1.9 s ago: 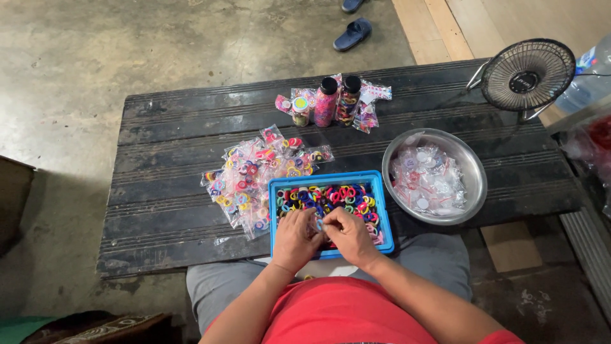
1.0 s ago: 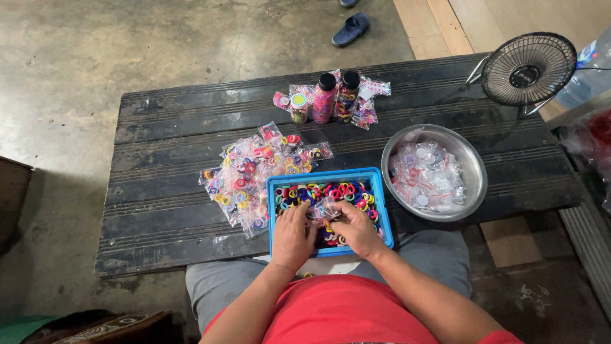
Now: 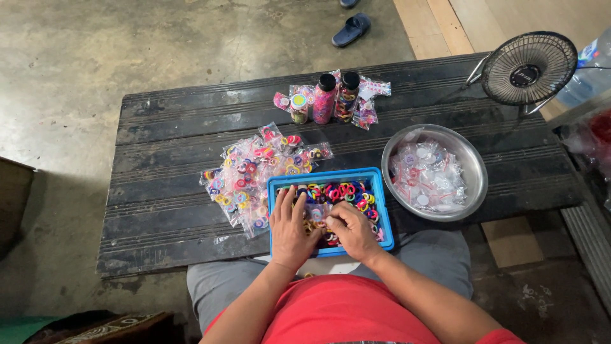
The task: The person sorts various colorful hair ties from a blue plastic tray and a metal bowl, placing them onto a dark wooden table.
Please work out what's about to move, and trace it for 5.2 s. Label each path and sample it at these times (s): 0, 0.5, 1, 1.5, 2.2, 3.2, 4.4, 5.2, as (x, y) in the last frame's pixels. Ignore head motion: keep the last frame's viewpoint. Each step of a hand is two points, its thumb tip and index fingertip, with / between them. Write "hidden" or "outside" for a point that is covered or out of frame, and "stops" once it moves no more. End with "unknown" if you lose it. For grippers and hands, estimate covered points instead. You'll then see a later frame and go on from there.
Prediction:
left hand: (322, 231)/(304, 196) (321, 225)/(307, 211) (319, 231)/(317, 206) (321, 234)/(317, 215) (327, 234)/(308, 207) (319, 229)/(313, 209) (316, 224)/(308, 200) (317, 225)/(311, 217)
right hand: (327, 217)/(327, 222) (332, 215)/(332, 219) (312, 237)/(311, 230) (315, 234)/(313, 230) (332, 225)/(331, 215) (315, 223)/(313, 228) (334, 214)/(332, 206) (325, 218)/(323, 209)

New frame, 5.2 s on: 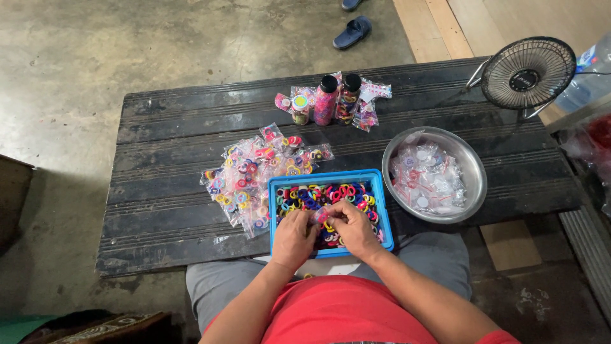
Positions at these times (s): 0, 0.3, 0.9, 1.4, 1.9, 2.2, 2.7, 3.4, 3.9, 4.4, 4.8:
small clear plastic bag: (322, 215) (322, 212) (320, 222) (317, 226) (326, 189) (329, 143) (320, 156) stops
small clear plastic bag: hidden hidden hidden hidden hidden hidden hidden hidden hidden (402, 180) (409, 168)
red-pink hair tie: (324, 216) (323, 215) (320, 223) (323, 208) (327, 192) (329, 145) hidden hidden hidden hidden hidden
left hand: (318, 226)/(312, 218) (315, 224)/(312, 211) (323, 230)/(315, 210) (317, 224)/(312, 226) (311, 218)/(302, 208) (312, 218)/(305, 210) (314, 219)/(308, 212) stops
right hand: (327, 219)/(324, 210) (328, 217)/(327, 209) (325, 221)/(319, 219) (320, 224)/(321, 225) (340, 185)/(339, 179) (337, 149)/(330, 143) (341, 150)/(337, 143) (403, 175)/(402, 170) (409, 188)/(408, 176) (404, 188)/(403, 183) (416, 169)/(417, 171)

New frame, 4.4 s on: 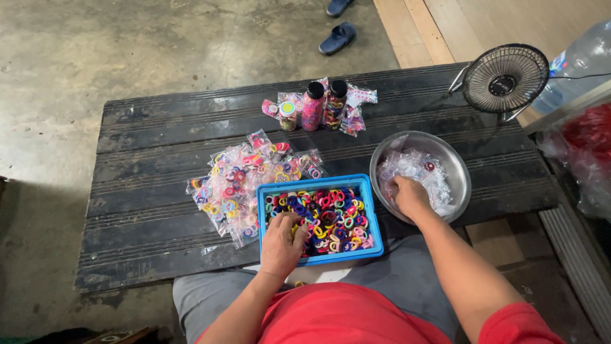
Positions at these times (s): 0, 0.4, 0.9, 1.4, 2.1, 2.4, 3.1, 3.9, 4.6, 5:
small clear plastic bag: (390, 183) (398, 172) (327, 193) (308, 228) (307, 231) (297, 224) (295, 224) (306, 231) (292, 223) (292, 224)
yellow hair tie: hidden hidden hidden hidden hidden hidden (325, 222) (314, 229) (291, 224) (291, 225)
left hand: (304, 226)/(300, 221) (304, 226)/(299, 222) (319, 235)/(300, 203) (310, 234)/(304, 208) (312, 232)/(305, 216) (312, 229)/(293, 209) (312, 229)/(291, 209) (316, 230)/(307, 217) (306, 224)/(289, 206) (309, 226)/(291, 207)
right hand: (393, 191)/(392, 186) (404, 172)/(405, 174) (336, 206)/(337, 204) (311, 232)/(312, 235) (306, 239)/(302, 228) (329, 216)/(326, 208) (324, 221)/(322, 218) (320, 229)/(318, 225) (309, 242)/(306, 229) (319, 226)/(321, 222)

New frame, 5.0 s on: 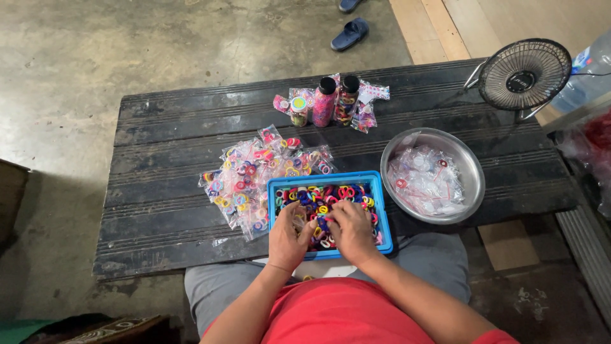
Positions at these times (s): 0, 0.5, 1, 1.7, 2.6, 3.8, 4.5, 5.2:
small clear plastic bag: (300, 220) (301, 221) (311, 223) (319, 227) (310, 221) (295, 215) (317, 226) (318, 227)
pale pink hair tie: hidden hidden hidden hidden hidden (329, 224) (331, 221) (318, 229)
left hand: (317, 222)/(299, 203) (321, 223)/(301, 204) (319, 230)/(310, 212) (320, 232)/(315, 214) (323, 232)/(307, 207) (305, 220)/(300, 204) (328, 238)/(315, 215) (325, 234)/(316, 217)

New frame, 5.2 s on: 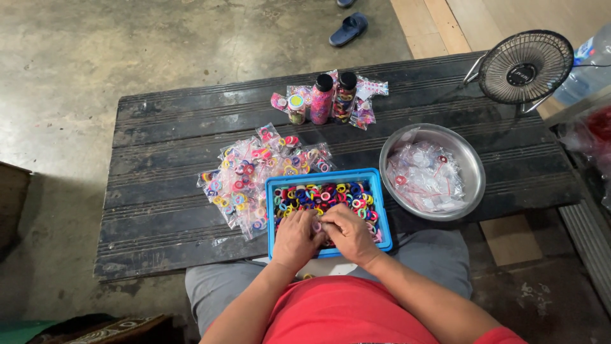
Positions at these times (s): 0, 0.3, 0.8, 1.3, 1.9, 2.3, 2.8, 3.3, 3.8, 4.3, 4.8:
small clear plastic bag: (317, 225) (316, 227) (316, 226) (311, 222) (304, 221) (297, 225) (298, 228) (307, 222) (312, 225) stops
pale pink hair tie: (317, 226) (316, 226) (313, 224) (311, 223) (302, 224) (296, 225) hidden hidden hidden hidden hidden
left hand: (324, 231)/(315, 214) (321, 233)/(315, 215) (318, 233)/(317, 213) (314, 231)/(310, 209) (317, 226)/(308, 213) (285, 198)/(303, 200) (295, 205)/(304, 206) (323, 227)/(308, 216) (322, 229)/(306, 222) (323, 233)/(309, 219) (318, 232)/(310, 220)
right hand: (323, 222)/(320, 221) (314, 233)/(313, 230) (312, 238)/(316, 236) (322, 227)/(315, 219) (326, 219)/(327, 207) (328, 224)/(326, 218) (329, 225)/(329, 209) (333, 215)/(327, 209) (331, 216)/(332, 214) (324, 223)/(326, 216) (314, 225)/(313, 227)

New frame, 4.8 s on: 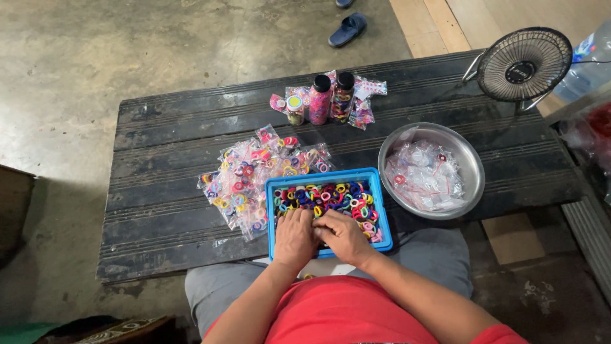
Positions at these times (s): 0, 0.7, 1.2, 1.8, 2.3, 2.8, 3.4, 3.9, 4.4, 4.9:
small clear plastic bag: (314, 226) (313, 226) (319, 213) (319, 211) (313, 217) (313, 221) (305, 217) stops
left hand: (318, 233)/(311, 221) (315, 230)/(312, 219) (315, 228)/(306, 208) (314, 222)/(308, 211) (311, 216)/(307, 213) (318, 229)/(310, 204) (318, 221)/(301, 203) (318, 221)/(301, 203) (320, 223)/(302, 204) (323, 224)/(305, 206)
right hand: (314, 227)/(313, 228) (312, 234)/(310, 235) (331, 219)/(326, 218) (332, 221)/(326, 213) (328, 218)/(325, 212) (316, 232)/(310, 224) (322, 225)/(318, 209) (322, 226)/(320, 213) (332, 214)/(328, 209) (336, 213)/(332, 210)

